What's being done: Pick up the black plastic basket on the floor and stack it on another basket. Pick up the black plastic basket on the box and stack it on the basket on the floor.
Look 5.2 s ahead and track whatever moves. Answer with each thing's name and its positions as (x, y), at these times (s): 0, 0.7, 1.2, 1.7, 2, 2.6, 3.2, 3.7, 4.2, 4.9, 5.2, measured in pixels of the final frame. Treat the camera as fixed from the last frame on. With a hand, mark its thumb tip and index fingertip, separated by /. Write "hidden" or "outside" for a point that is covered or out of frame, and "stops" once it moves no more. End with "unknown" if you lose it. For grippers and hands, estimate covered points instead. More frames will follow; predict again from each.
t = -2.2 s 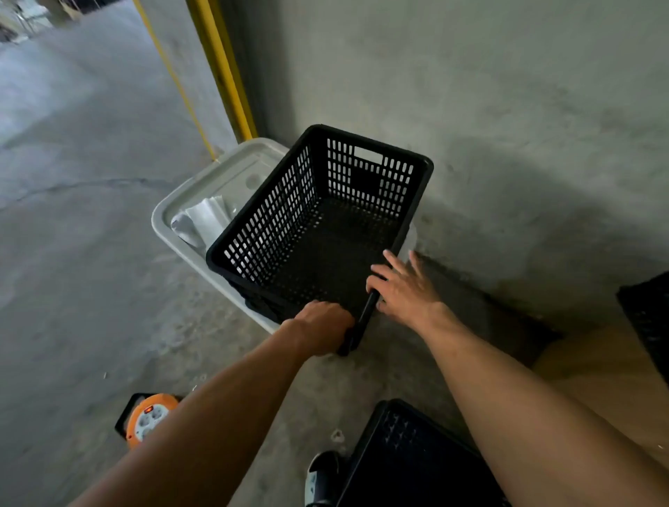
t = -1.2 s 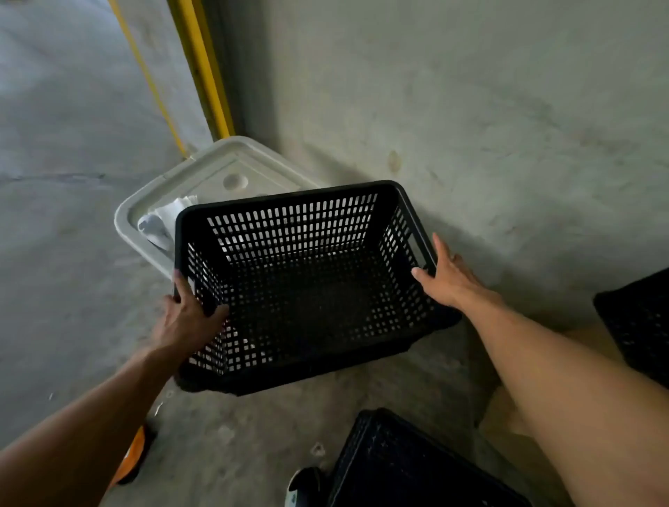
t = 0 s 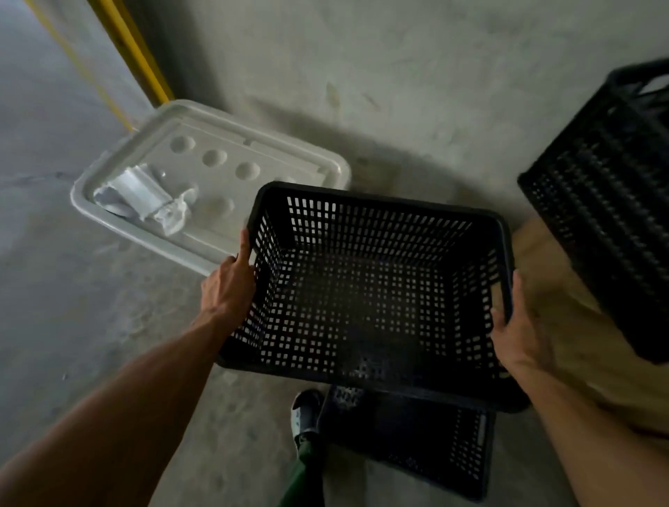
black plastic basket: (374, 293) (432, 384) (429, 388) (417, 389) (419, 391) (423, 397) (417, 384) (422, 373) stops
left hand: (251, 267)/(243, 220) (362, 349)/(368, 315) (349, 364)/(354, 331) (344, 374)/(343, 342) (341, 376)/(344, 341) (340, 378)/(341, 345) (349, 376)/(345, 346) (369, 382)/(354, 344) (367, 385)/(351, 343) (572, 295)/(601, 212) outside
right hand: (497, 304)/(518, 267) (559, 459)/(590, 436) (553, 452)/(583, 431) (546, 462)/(572, 437) (548, 461)/(572, 438) (549, 461)/(575, 437) (548, 458)/(573, 438) (539, 446)/(573, 430) (539, 454)/(572, 434) outside outside

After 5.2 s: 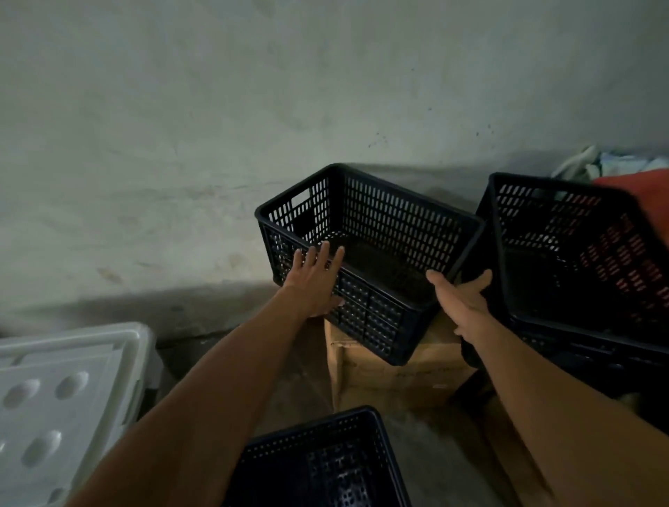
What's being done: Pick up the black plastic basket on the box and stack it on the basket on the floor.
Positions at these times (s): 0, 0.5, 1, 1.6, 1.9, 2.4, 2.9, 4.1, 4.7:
black plastic basket: (368, 259) (360, 260) (351, 283) (347, 285) (344, 290) (340, 370) (323, 442) (295, 448) (298, 428)
left hand: (343, 297)/(340, 246) (355, 279)/(353, 268) (264, 284)/(233, 246) (253, 264)/(242, 235) (239, 284)/(228, 252) (192, 369)/(183, 328) (165, 467)/(160, 417) outside outside
right hand: (431, 269)/(491, 271) (434, 293)/(462, 279) (436, 279)/(453, 231) (436, 255)/(449, 229) (448, 276)/(455, 239) (469, 401)/(485, 349) (445, 500)/(458, 444) (422, 498)/(421, 445) (415, 499)/(416, 440)

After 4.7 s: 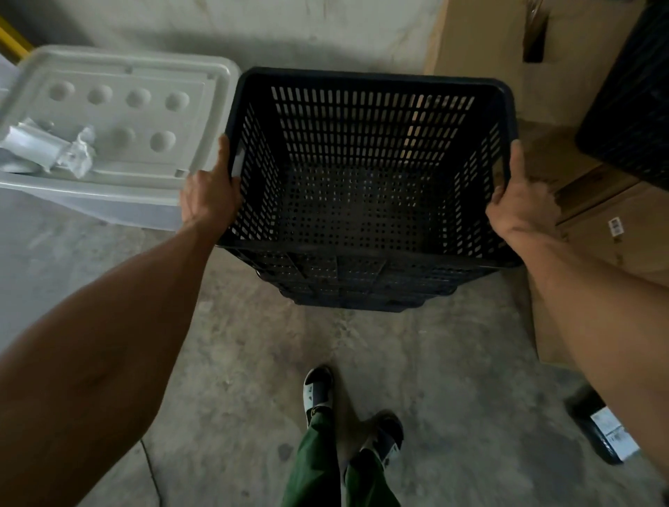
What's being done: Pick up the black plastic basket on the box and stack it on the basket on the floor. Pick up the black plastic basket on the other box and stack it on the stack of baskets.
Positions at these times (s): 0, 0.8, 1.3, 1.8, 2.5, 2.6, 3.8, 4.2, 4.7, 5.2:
black plastic basket: (370, 180) (373, 182) (379, 195) stops
black plastic basket: (632, 99) (632, 99) (632, 99) (632, 99) (632, 99) (632, 99) outside outside outside outside
left hand: (233, 174)/(220, 132) (234, 173)/(219, 132) (266, 161)/(235, 115) (273, 180)/(240, 129) outside outside outside outside outside outside
right hand: (498, 189)/(523, 138) (497, 188)/(523, 136) (483, 184)/(520, 144) (481, 187)/(525, 148) outside outside outside outside outside outside

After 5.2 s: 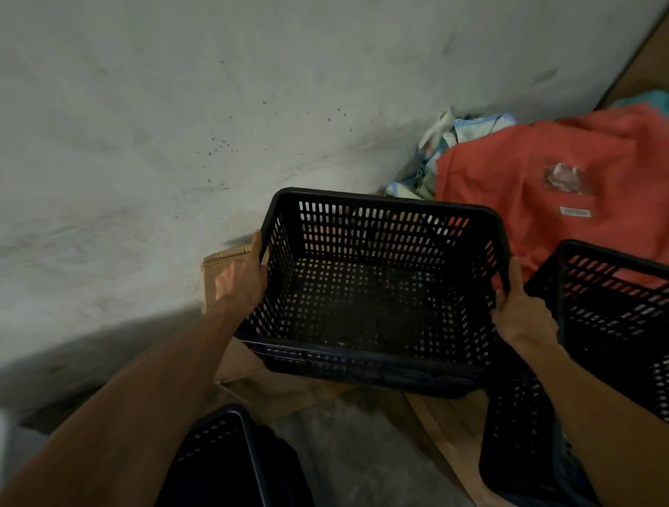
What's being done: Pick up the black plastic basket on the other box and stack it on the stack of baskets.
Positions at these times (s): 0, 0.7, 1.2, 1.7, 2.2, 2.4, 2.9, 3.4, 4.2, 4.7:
black plastic basket: (376, 291) (251, 304) (170, 445) outside outside outside outside outside (177, 422) (177, 422)
left hand: (262, 262)/(255, 227) outside outside outside outside outside outside outside outside outside
right hand: (500, 293)/(520, 259) (430, 354)/(464, 269) (277, 492)/(279, 399) outside/(175, 486) outside outside/(188, 501) outside/(188, 498) outside/(153, 506) outside/(218, 481) outside

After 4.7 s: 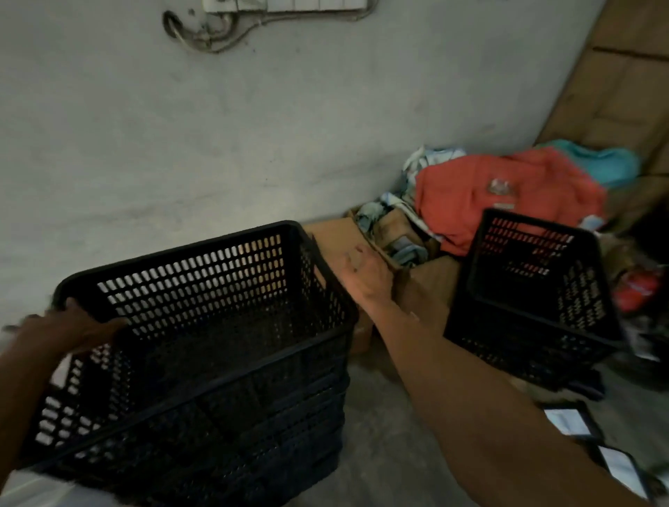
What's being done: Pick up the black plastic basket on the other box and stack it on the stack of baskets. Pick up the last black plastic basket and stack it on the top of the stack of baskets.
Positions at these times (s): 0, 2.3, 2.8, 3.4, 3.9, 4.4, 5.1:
black plastic basket: (535, 298) (533, 246) (531, 243) (542, 213) (539, 142) (369, 166) (190, 239)
left hand: (124, 320)/(63, 302) (432, 254)/(420, 234) (422, 261)/(417, 236) (406, 214)/(405, 183) (368, 104)/(368, 61) (192, 92)/(194, 65) outside
right hand: (343, 252)/(354, 248) (571, 274)/(581, 251) (577, 274)/(582, 254) (593, 246)/(607, 216) (625, 132)/(648, 97) (488, 122)/(483, 87) (307, 149)/(298, 129)

